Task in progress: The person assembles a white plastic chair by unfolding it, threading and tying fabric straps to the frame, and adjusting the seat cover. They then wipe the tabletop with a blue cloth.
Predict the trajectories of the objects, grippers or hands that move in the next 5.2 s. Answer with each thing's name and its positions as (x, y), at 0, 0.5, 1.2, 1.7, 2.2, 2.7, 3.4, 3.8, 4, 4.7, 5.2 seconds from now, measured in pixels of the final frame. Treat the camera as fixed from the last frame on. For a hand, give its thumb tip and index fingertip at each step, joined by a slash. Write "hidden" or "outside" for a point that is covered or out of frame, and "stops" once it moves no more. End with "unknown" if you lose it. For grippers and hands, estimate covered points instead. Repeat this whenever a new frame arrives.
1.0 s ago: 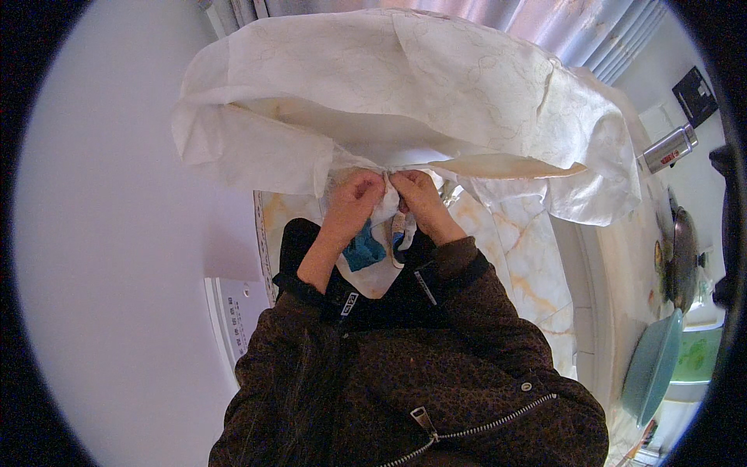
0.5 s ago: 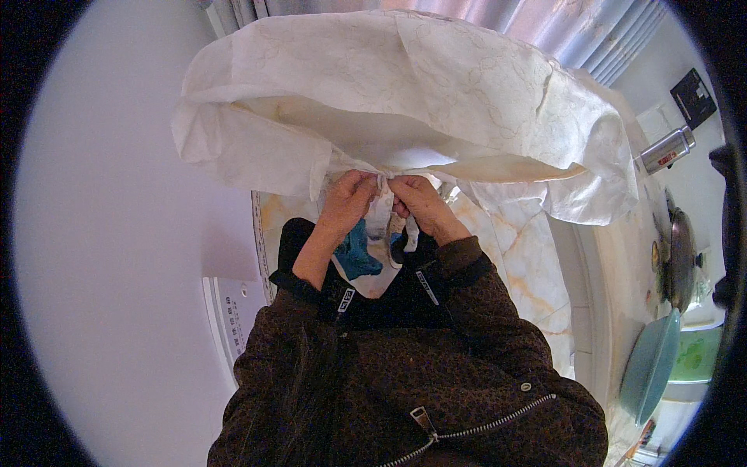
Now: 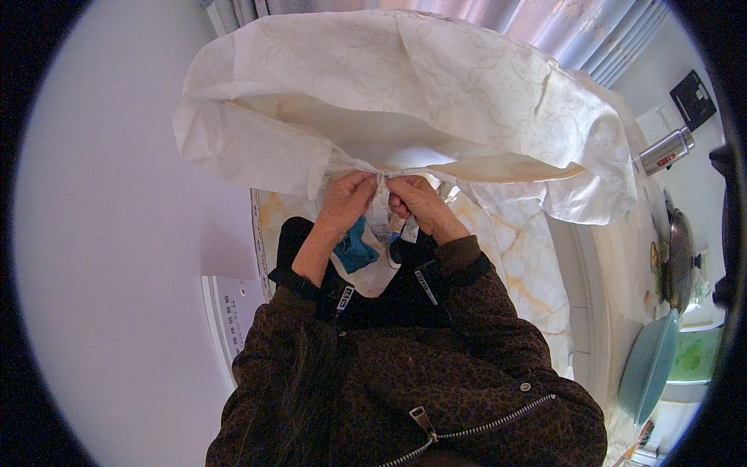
blue cloth: (355, 249) (364, 252) (358, 250) (364, 236) (358, 245) (358, 228) (344, 226) (340, 254) (350, 276) (634, 303) (616, 259)
white fabric tie strap: (381, 204) (379, 200) (377, 199) (374, 194) (374, 200) (384, 187) (381, 182) (349, 217) stops
left hand: (373, 179)/(378, 183) (366, 182)/(376, 181) (368, 177)/(374, 178) (361, 173)/(370, 176) (366, 173)/(376, 177) (360, 171)/(363, 161) (345, 158)/(350, 157) (370, 181)/(379, 180) (363, 178)/(373, 179) (311, 235)/(320, 236) (375, 250)/(382, 256)
right hand: (386, 181)/(391, 197) (385, 185)/(389, 201) (382, 187)/(389, 203) (379, 189)/(387, 205) (379, 189)/(388, 206) (398, 182)/(401, 201) (412, 204)/(418, 191) (384, 253)/(377, 230) (354, 281)/(352, 270) (632, 324)/(641, 327) (565, 237)/(580, 214)

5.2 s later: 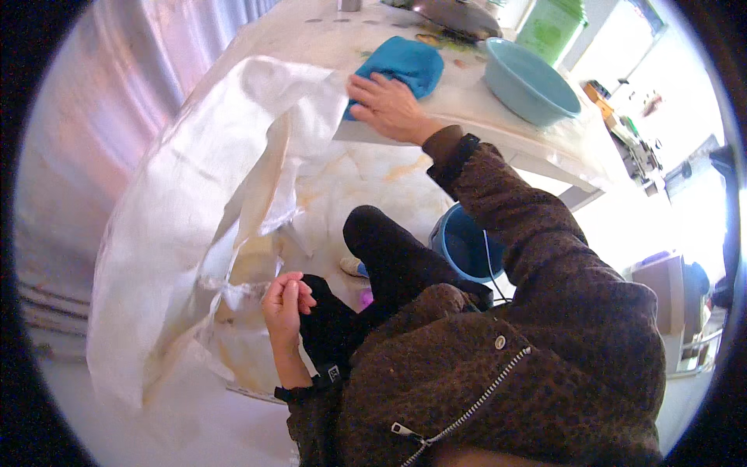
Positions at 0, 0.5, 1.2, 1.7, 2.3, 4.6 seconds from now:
blue cloth: (399, 70) (399, 68) (487, 111) (575, 146) (597, 137) (458, 93)
left hand: (291, 283)/(299, 278) (355, 197)/(364, 197) (431, 88)/(426, 80) (411, 85)/(405, 76) (412, 85)/(409, 77) (414, 81)/(411, 74)
right hand: (355, 110)/(345, 87) (342, 113)/(351, 86) (480, 142)/(478, 127) (581, 159)/(581, 152) (595, 147)/(599, 148) (433, 103)/(441, 87)

